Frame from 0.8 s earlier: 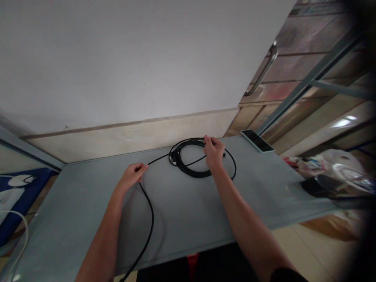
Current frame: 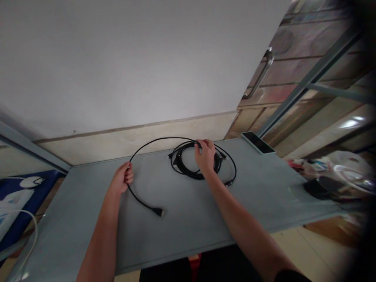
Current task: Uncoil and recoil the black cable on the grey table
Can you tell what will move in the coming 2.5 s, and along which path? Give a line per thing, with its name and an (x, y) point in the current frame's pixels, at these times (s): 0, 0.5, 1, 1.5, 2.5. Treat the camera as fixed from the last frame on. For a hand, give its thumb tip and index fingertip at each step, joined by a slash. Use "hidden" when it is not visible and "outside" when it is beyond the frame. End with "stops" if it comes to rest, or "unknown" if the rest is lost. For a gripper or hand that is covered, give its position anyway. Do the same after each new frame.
long black cable: (162, 139) (155, 138) (142, 146) (129, 157) (124, 156)
left hand: (131, 162)/(130, 166) (128, 159)/(127, 171) (106, 160)/(108, 166) (105, 163)/(104, 171) (110, 163)/(108, 170)
right hand: (197, 144)/(196, 142) (155, 192)/(152, 196) (173, 212)/(175, 217) (209, 223)/(211, 229) (230, 175)/(217, 165)

